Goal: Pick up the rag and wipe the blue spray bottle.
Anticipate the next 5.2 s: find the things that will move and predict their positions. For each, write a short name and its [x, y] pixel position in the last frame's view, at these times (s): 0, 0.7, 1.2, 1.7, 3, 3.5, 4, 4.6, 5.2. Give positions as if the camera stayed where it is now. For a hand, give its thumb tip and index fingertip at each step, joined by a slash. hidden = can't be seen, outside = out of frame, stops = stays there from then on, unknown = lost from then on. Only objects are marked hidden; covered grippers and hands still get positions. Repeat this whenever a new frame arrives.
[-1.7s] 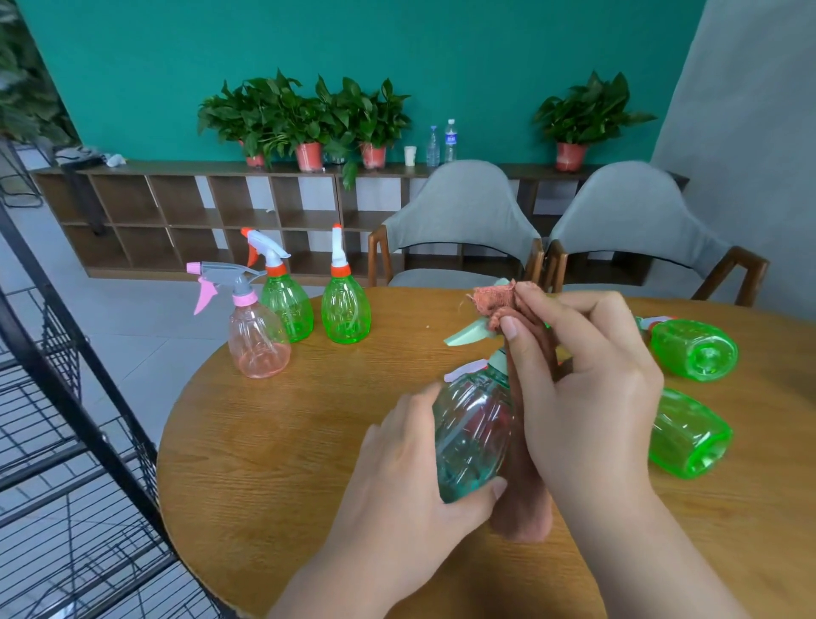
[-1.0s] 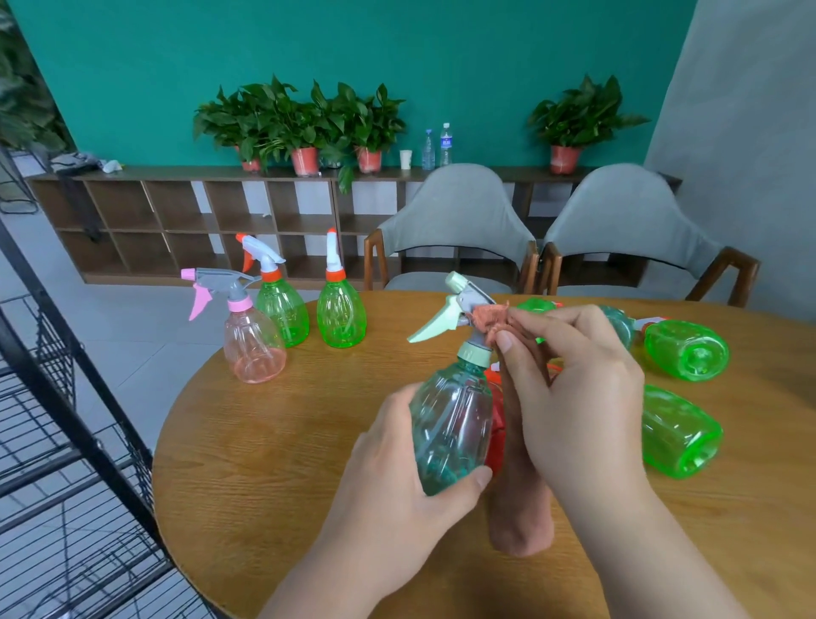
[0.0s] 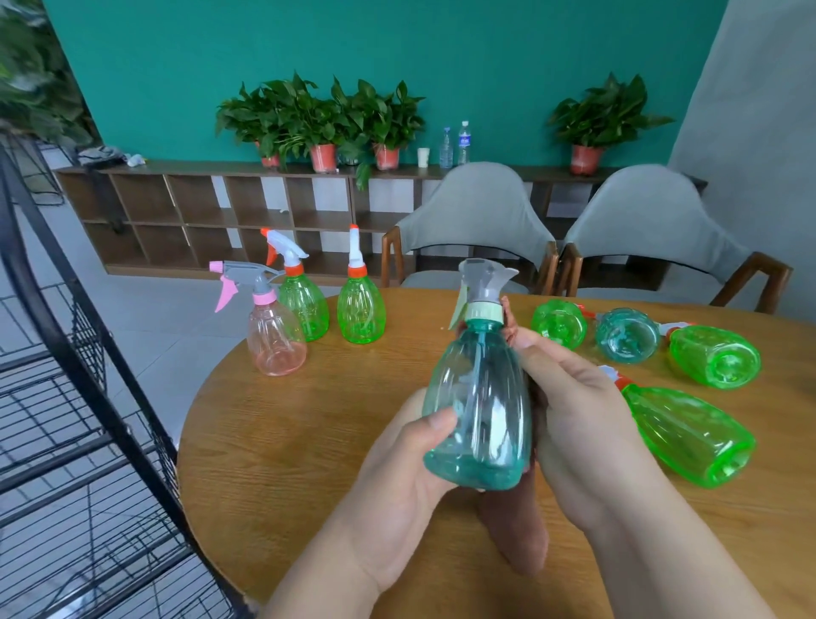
blue-green spray bottle with grey and mint trigger: [479, 398] [466, 419] [455, 425] [462, 428] [443, 412] [446, 414] [460, 422] [449, 431] [470, 446]
reddish-brown rag: [516, 508] [512, 521] [507, 529] [513, 526] [496, 416] [499, 422] [494, 416] [470, 355] [526, 486]
left hand: [468, 412]/[483, 390] [422, 381]/[475, 387] [414, 376]/[462, 379] [451, 384]/[462, 381] [475, 445]/[440, 368] [480, 449]/[448, 371] [504, 454]/[462, 383] [493, 444]/[460, 400] [478, 437]/[473, 411]
right hand: [515, 342]/[484, 334] [492, 344]/[469, 338] [472, 363]/[468, 339] [473, 375]/[473, 350] [515, 341]/[501, 304] [520, 338]/[498, 309] [503, 353]/[509, 325] [461, 366]/[477, 345] [473, 373]/[477, 364]

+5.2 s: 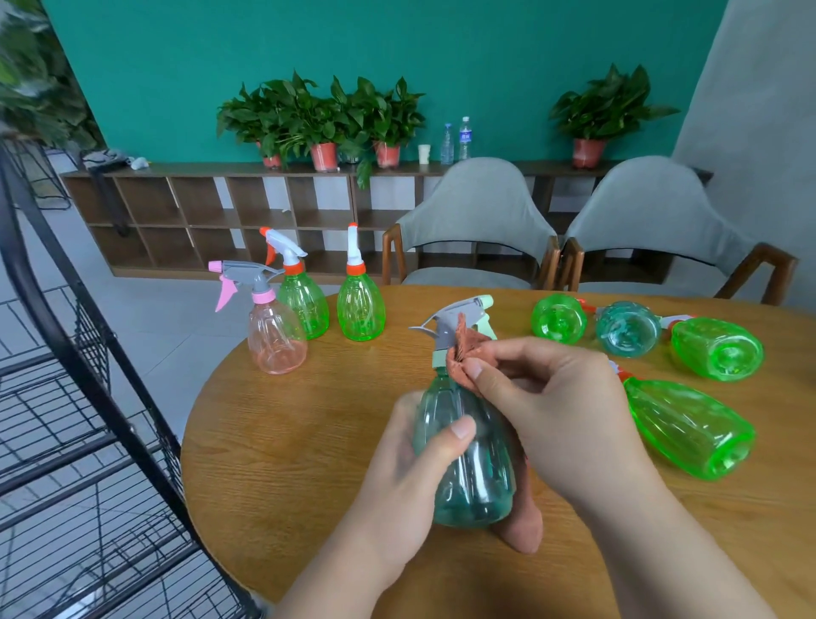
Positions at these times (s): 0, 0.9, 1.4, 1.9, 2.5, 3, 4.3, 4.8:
blue-green spray bottle with grey and mint trigger: [465, 440] [449, 432] [440, 430] [458, 434] [446, 421] [463, 440] [458, 432] [440, 428]
reddish-brown rag: [520, 479] [512, 416] [522, 433] [503, 390] [538, 436] [510, 364] [520, 473] [509, 490]
left hand: [472, 431]/[469, 405] [443, 419]/[463, 404] [431, 416]/[466, 396] [450, 421]/[470, 406] [438, 411]/[456, 395] [476, 435]/[472, 392] [464, 421]/[467, 386] [455, 416]/[446, 374]
right hand: [468, 368]/[471, 358] [517, 333]/[510, 327] [520, 325]/[478, 331] [518, 340]/[528, 317] [540, 331]/[542, 305] [487, 348]/[490, 319] [490, 350]/[495, 322] [454, 384]/[439, 364]

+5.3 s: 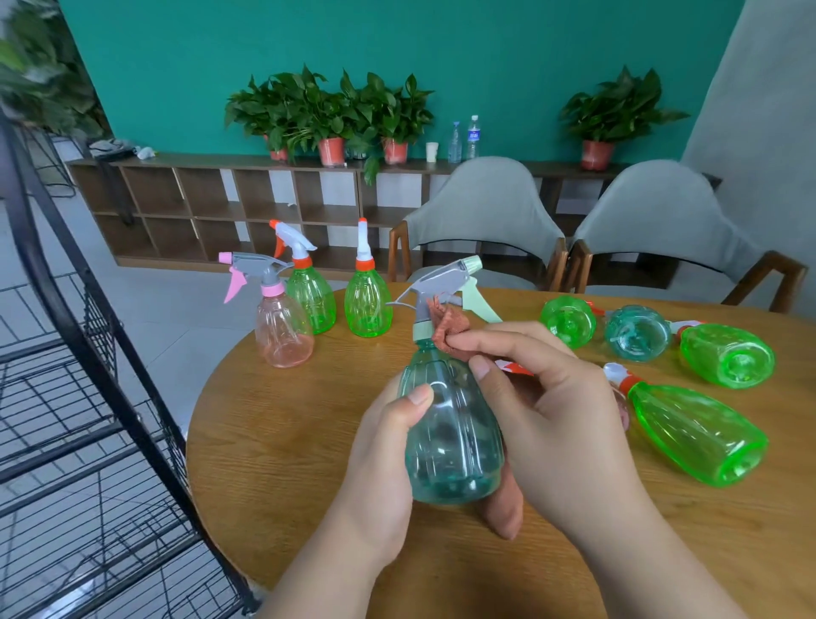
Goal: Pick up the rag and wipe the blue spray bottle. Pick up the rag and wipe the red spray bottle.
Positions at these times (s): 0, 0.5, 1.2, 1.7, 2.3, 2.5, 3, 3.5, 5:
blue-green spray bottle with grey and mint trigger: [447, 419] [412, 389] [350, 362] [345, 336] [349, 329] [351, 337] stops
reddish-brown rag: [505, 498] [497, 471] [463, 439] [445, 424] [488, 405] [556, 395] [686, 438] [649, 426] [545, 433]
red spray bottle with white and orange trigger: [519, 422] [519, 422] [519, 422] [519, 422] [519, 422] [519, 422] [519, 422] [533, 420] [478, 347]
left hand: [428, 393]/[453, 377] [391, 363]/[418, 355] [374, 354]/[330, 325] [365, 335]/[315, 317] [372, 345]/[313, 333] [402, 358]/[366, 349] [505, 394]/[464, 398] [560, 400]/[500, 437] [476, 391]/[479, 358]
right hand: [478, 364]/[453, 348] [470, 397]/[450, 380] [463, 367]/[456, 344] [445, 352]/[441, 329] [505, 324]/[506, 299] [589, 314]/[591, 291] [723, 342]/[732, 312] [680, 345]/[677, 320] [534, 375]/[529, 350]

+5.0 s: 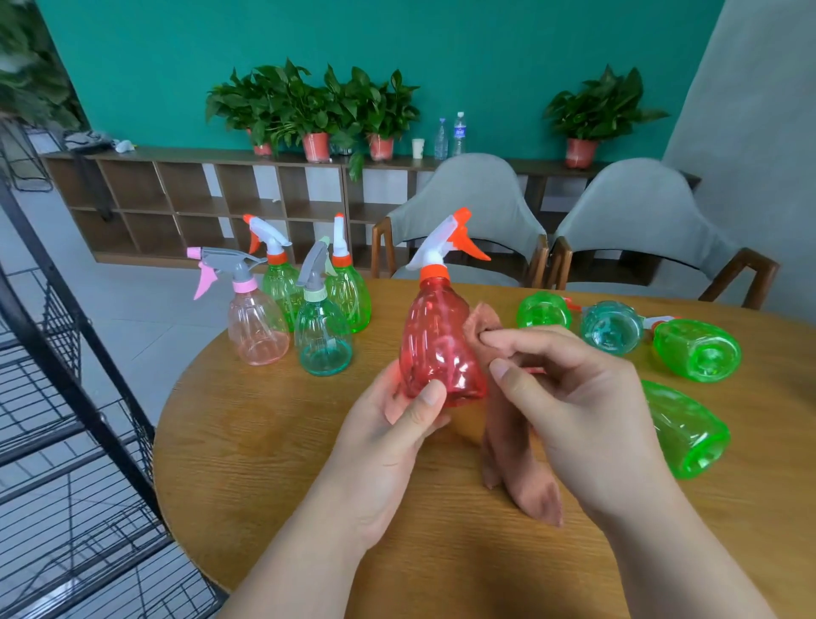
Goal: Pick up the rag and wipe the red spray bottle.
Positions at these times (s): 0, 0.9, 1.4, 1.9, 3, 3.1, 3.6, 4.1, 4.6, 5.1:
reddish-brown rag: [507, 428] [527, 447] [518, 480] [532, 462] [527, 468] [521, 470] [512, 459] [469, 364] [464, 360] [429, 384]
red spray bottle with white and orange trigger: [440, 342] [466, 370] [451, 358] [460, 364] [463, 367] [459, 365] [458, 365] [463, 374] [465, 377] [443, 367]
left hand: [441, 387]/[448, 354] [473, 432]/[456, 364] [459, 415]/[441, 357] [478, 434]/[440, 348] [491, 429]/[442, 339] [490, 425]/[435, 337] [489, 420]/[453, 342] [494, 434]/[437, 336] [497, 435]/[441, 339] [480, 425]/[417, 337]
right hand: [499, 371]/[492, 346] [511, 375]/[498, 343] [488, 422]/[469, 400] [508, 397]/[490, 362] [509, 396]/[474, 370] [502, 405]/[468, 384] [507, 393]/[473, 373] [508, 397]/[467, 366] [511, 398]/[465, 367] [488, 415]/[435, 389]

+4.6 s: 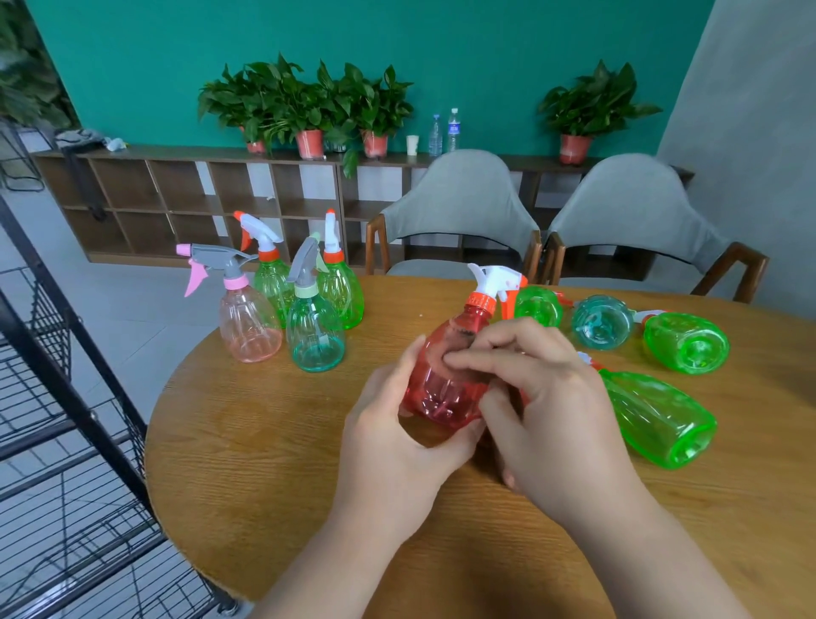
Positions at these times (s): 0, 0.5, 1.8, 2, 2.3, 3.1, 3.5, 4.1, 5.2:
reddish-brown rag: [453, 354] [418, 377] [508, 360] [478, 455] [474, 452] [451, 337] [454, 322] [444, 322] [419, 356]
red spray bottle with white and orange trigger: [450, 369] [429, 359] [469, 350] [468, 346] [459, 344] [435, 346] [443, 355] [443, 351] [419, 343]
left hand: [486, 428]/[430, 333] [468, 417]/[407, 331] [468, 416]/[437, 327] [473, 399]/[414, 321] [486, 403]/[431, 330] [467, 398]/[409, 317] [467, 404]/[414, 325] [457, 395]/[416, 327] [440, 389]/[390, 321]
right hand: [499, 390]/[453, 360] [476, 408]/[423, 382] [433, 379]/[510, 320] [453, 371]/[519, 317] [454, 376]/[508, 320] [461, 378]/[452, 346] [470, 370]/[459, 336] [455, 376]/[444, 332] [432, 417]/[419, 371]

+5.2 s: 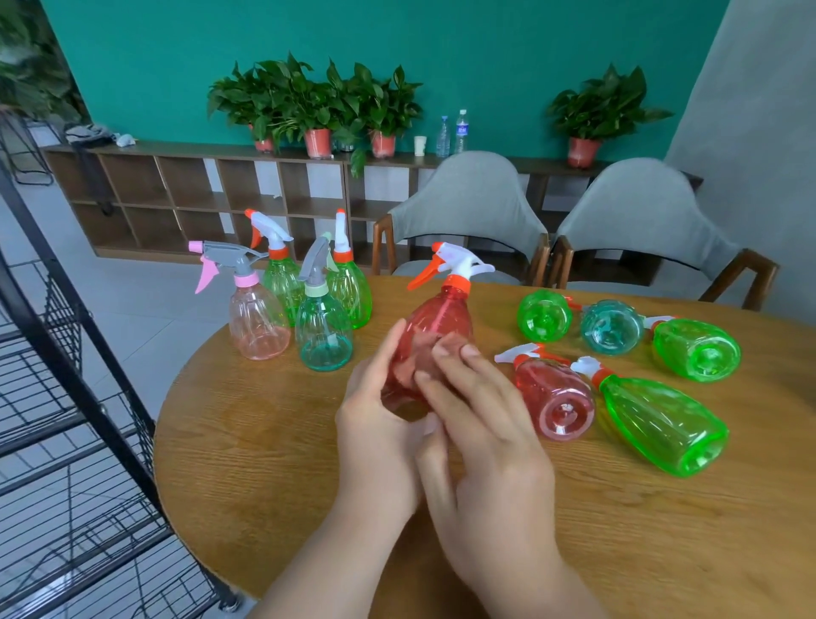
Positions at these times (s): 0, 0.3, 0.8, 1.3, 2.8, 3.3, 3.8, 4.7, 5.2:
reddish-brown rag: [431, 357] [444, 334] [487, 367] [479, 462] [440, 353] [465, 332] [473, 453] [480, 319] [480, 300]
red spray bottle with white and orange trigger: [431, 345] [428, 348] [444, 336] [471, 347] [433, 334] [437, 332] [463, 343] [450, 350] [454, 351]
left hand: [451, 391]/[402, 321] [461, 403]/[405, 323] [450, 399]/[417, 319] [482, 402]/[430, 315] [448, 390]/[395, 320] [464, 387]/[396, 320] [477, 397]/[427, 324] [466, 402]/[416, 323] [472, 397]/[426, 328]
right hand: [443, 419]/[431, 372] [458, 394]/[449, 348] [444, 372]/[483, 320] [471, 369]/[508, 337] [446, 412]/[427, 363] [443, 405]/[455, 350] [472, 381]/[511, 339] [470, 396]/[460, 335] [474, 373]/[470, 312]

